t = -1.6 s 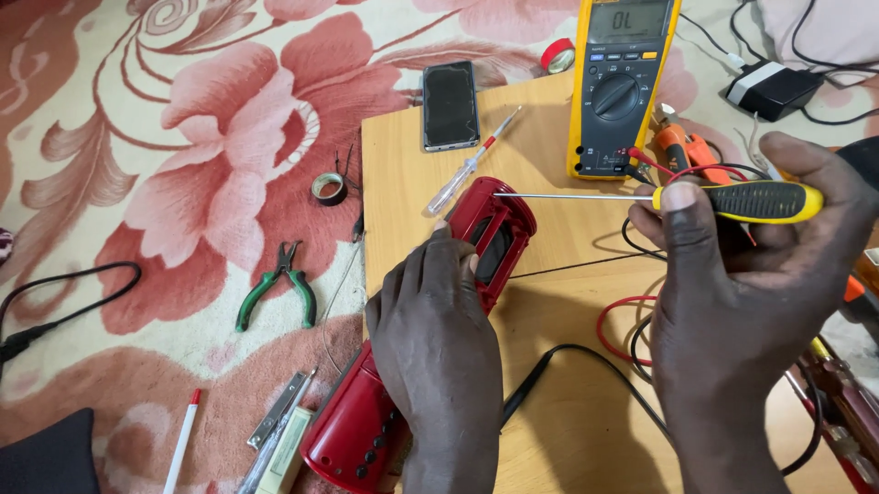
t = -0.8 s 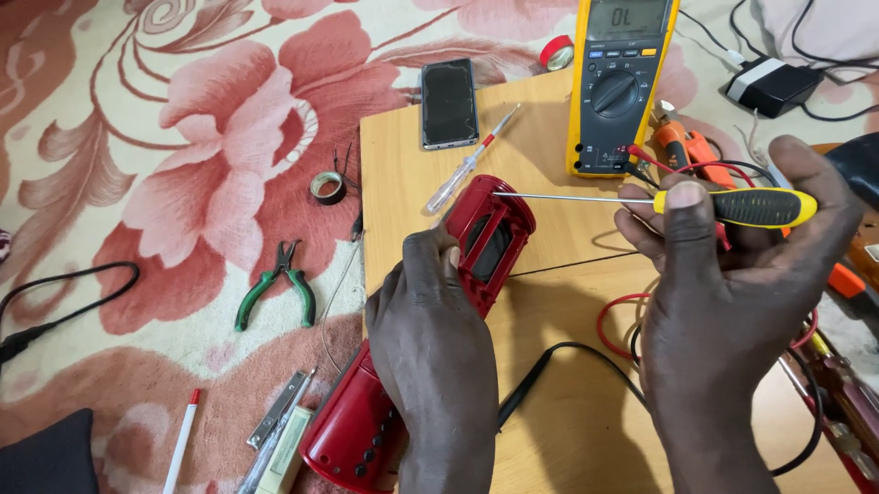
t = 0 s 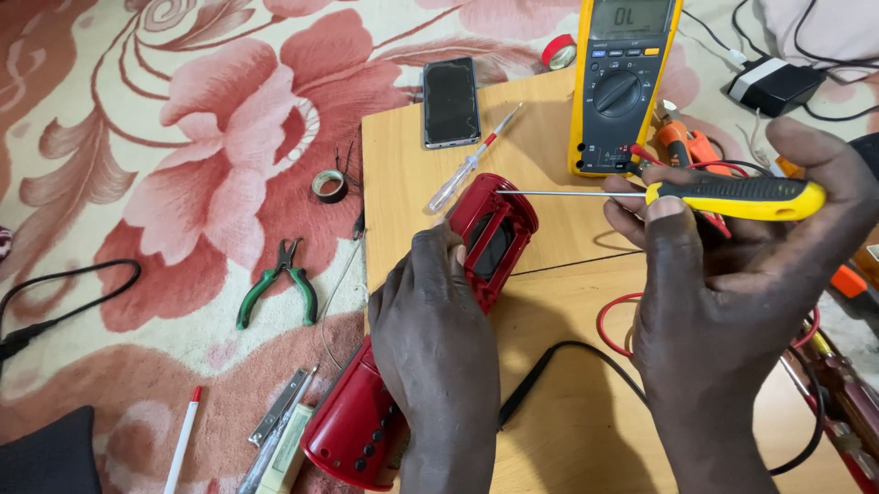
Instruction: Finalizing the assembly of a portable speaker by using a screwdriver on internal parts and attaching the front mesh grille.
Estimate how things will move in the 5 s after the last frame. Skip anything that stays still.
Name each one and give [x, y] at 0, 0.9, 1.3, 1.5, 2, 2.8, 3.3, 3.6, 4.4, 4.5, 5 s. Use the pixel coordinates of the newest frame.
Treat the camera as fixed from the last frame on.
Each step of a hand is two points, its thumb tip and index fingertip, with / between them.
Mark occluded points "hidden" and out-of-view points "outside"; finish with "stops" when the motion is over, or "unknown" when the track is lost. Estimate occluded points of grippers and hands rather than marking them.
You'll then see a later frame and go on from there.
yellow and black screwdriver: [698, 196] [746, 228] [733, 234] [718, 237] [709, 237] [710, 227] [710, 218] [712, 221] [715, 232] [711, 227] [718, 226]
left hand: [452, 257]/[458, 244] [442, 258]/[448, 245] [437, 252]/[442, 244] [439, 250]/[443, 245] [436, 251]/[444, 244] [433, 248]/[441, 250] [428, 245]/[433, 241] [425, 245]/[431, 251] [422, 243]/[426, 259] stops
right hand: [680, 207]/[775, 142] [743, 233]/[819, 188] [725, 244]/[804, 196] [711, 249]/[782, 206] [701, 222]/[782, 201] [700, 218]/[774, 192] [686, 216]/[782, 154] [696, 222]/[778, 178] [698, 232]/[784, 180] [690, 233]/[779, 170] [692, 218]/[795, 164]

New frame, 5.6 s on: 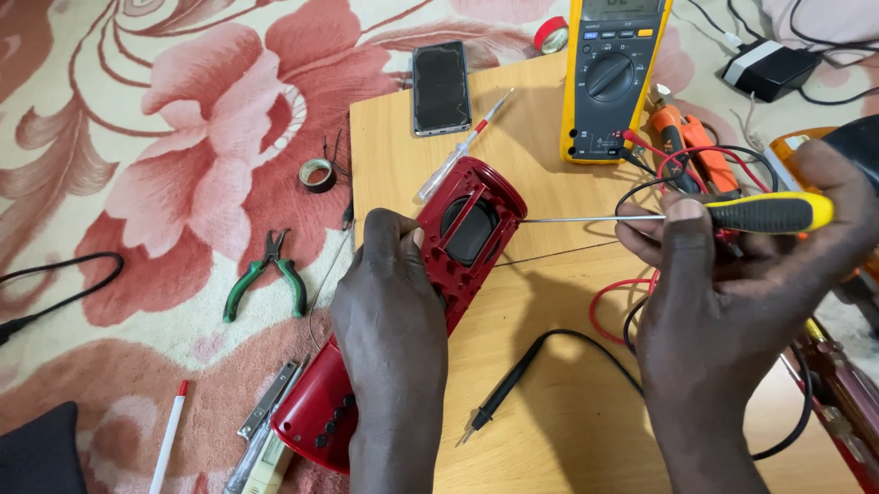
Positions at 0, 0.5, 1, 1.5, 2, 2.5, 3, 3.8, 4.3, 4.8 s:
red portable speaker: [400, 314] [399, 315] [400, 314] [402, 316] [395, 315] [390, 316] [395, 318] [447, 248] stops
yellow and black screwdriver: [714, 215] [707, 215] [709, 213] [701, 216] [730, 284] [679, 322] [669, 329] [653, 266] [662, 259] [663, 253]
clear tester screwdriver: [461, 148] [461, 148] [461, 148] [461, 148] [461, 148] [461, 148] [461, 148] [442, 150] [441, 137] [441, 137]
left hand: [410, 234]/[411, 245] [408, 236]/[414, 247] [409, 234]/[416, 246] [413, 235]/[417, 247] [399, 235]/[407, 247] [392, 236]/[398, 248] [396, 240]/[404, 246] [405, 246]/[404, 255] stops
right hand: [693, 197]/[793, 155] [684, 199]/[785, 155] [688, 195]/[779, 153] [672, 192]/[766, 165] [705, 256]/[832, 231] [658, 292]/[775, 263] [650, 305]/[751, 292] [659, 252]/[725, 239] [669, 246]/[738, 227] [665, 238]/[719, 228]

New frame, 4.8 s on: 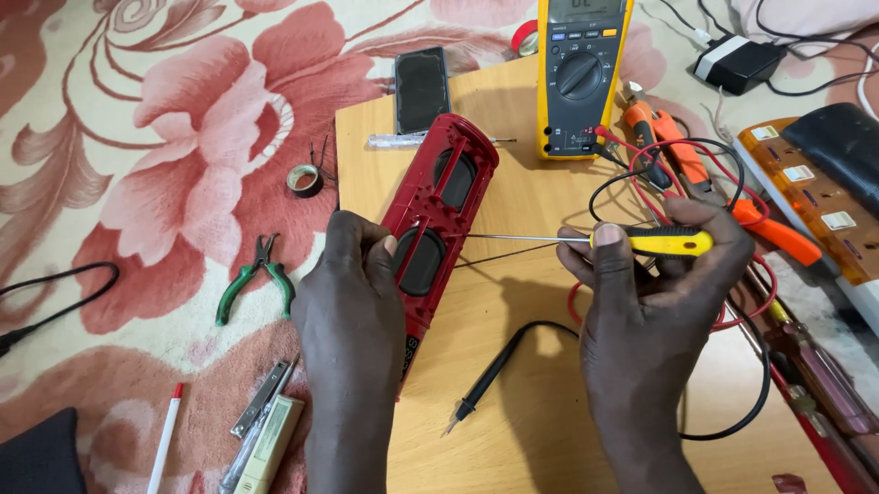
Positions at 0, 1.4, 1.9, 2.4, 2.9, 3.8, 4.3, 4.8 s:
red portable speaker: [426, 247] [434, 249] [432, 249] [432, 249] [432, 249] [419, 252] [413, 249] [435, 228]
yellow and black screwdriver: [618, 242] [691, 237] [625, 214] [594, 198] [591, 194] [657, 266] [620, 304] [630, 288]
left hand: [382, 239]/[380, 250] [392, 242]/[391, 254] [373, 244]/[381, 248] [376, 244]/[380, 246] [376, 245]/[379, 246] [365, 244]/[369, 249] [387, 285]/[389, 293] [405, 253]/[408, 260]
right hand: [619, 227]/[668, 217] [684, 204]/[773, 197] [617, 186]/[711, 155] [580, 182]/[666, 124] [573, 174]/[676, 112] [665, 256]/[740, 216] [625, 287]/[692, 259] [643, 279]/[700, 258]

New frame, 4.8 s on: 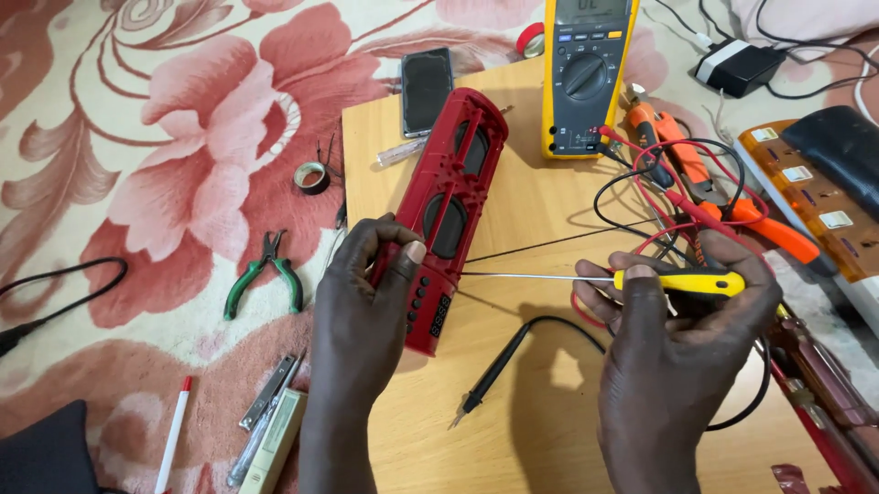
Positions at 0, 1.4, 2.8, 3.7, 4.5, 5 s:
red portable speaker: [445, 221] [445, 213] [444, 214] [465, 213] stops
yellow and black screwdriver: [636, 280] [617, 262] [613, 262] [693, 243] [616, 239] [608, 215]
right hand: [648, 271]/[704, 251] [624, 248]/[696, 205] [608, 250]/[691, 209] [695, 209]/[763, 213] [592, 216]/[702, 186] [604, 210]/[702, 144]

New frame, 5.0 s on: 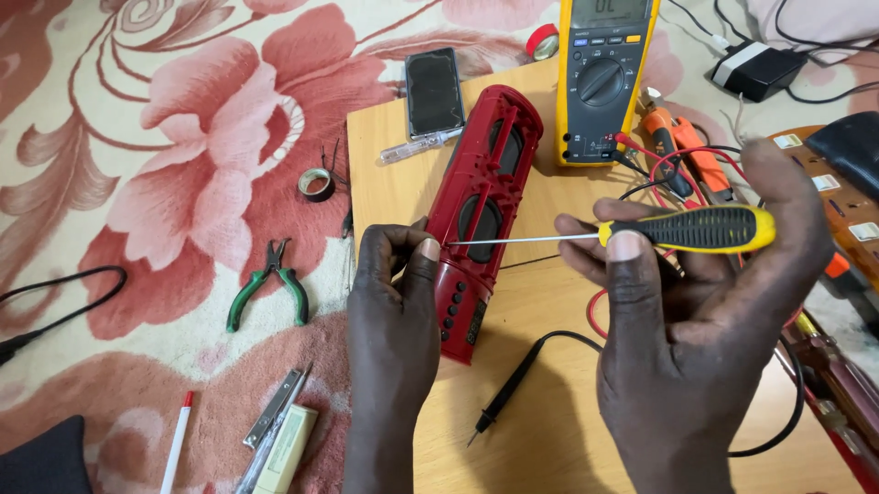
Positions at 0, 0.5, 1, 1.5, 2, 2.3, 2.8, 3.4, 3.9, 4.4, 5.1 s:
yellow and black screwdriver: [641, 233] [642, 236] [715, 299] [697, 327] [671, 349] [672, 361] [661, 361] [669, 373] [744, 343] [726, 279] [669, 284]
left hand: [428, 244]/[430, 252] [421, 245]/[425, 247] [405, 251]/[404, 255] [439, 263]/[433, 255] [443, 264]/[437, 258] [445, 263]/[440, 258] [440, 259]/[433, 255] [442, 258]/[435, 252] [426, 247]/[430, 238] [433, 278]/[430, 257] [435, 294]/[434, 275]
right hand: [638, 228]/[748, 158] [636, 229]/[729, 180] [719, 290]/[858, 205] [693, 322]/[820, 231] [645, 330]/[787, 266] [656, 343]/[800, 290] [644, 344]/[772, 287] [656, 362]/[783, 291] [772, 312]/outside [763, 270]/[863, 210] [700, 271]/[779, 220]

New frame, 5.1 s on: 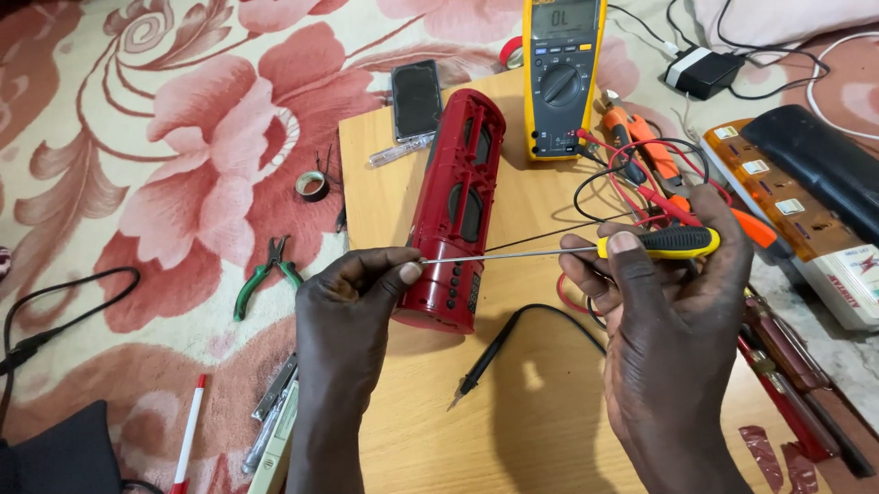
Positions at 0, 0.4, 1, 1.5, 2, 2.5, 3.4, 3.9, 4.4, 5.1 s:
red portable speaker: [449, 210] [449, 210] [449, 210] [449, 210] [468, 182] [470, 164] [466, 165] [463, 167] stops
yellow and black screwdriver: [604, 248] [604, 250] [599, 250] [627, 241] [674, 228] [654, 235] [616, 231] [609, 224] [604, 229] [605, 219]
clear tester screwdriver: [412, 145] [412, 145] [412, 145] [412, 145] [430, 167] stops
left hand: [418, 269]/[416, 254] [418, 267]/[417, 254] [424, 265]/[424, 249] [467, 312]/[386, 226] [485, 279]/[427, 211] [484, 253]/[416, 205] [480, 257]/[408, 210] stops
right hand: [623, 234]/[687, 192] [619, 232]/[678, 195] [614, 228]/[674, 197] [650, 224]/[705, 204] [694, 213]/[768, 188] [663, 228]/[753, 179] [612, 227]/[700, 167] [611, 209]/[718, 150] [610, 200]/[704, 162] [608, 202]/[715, 145]

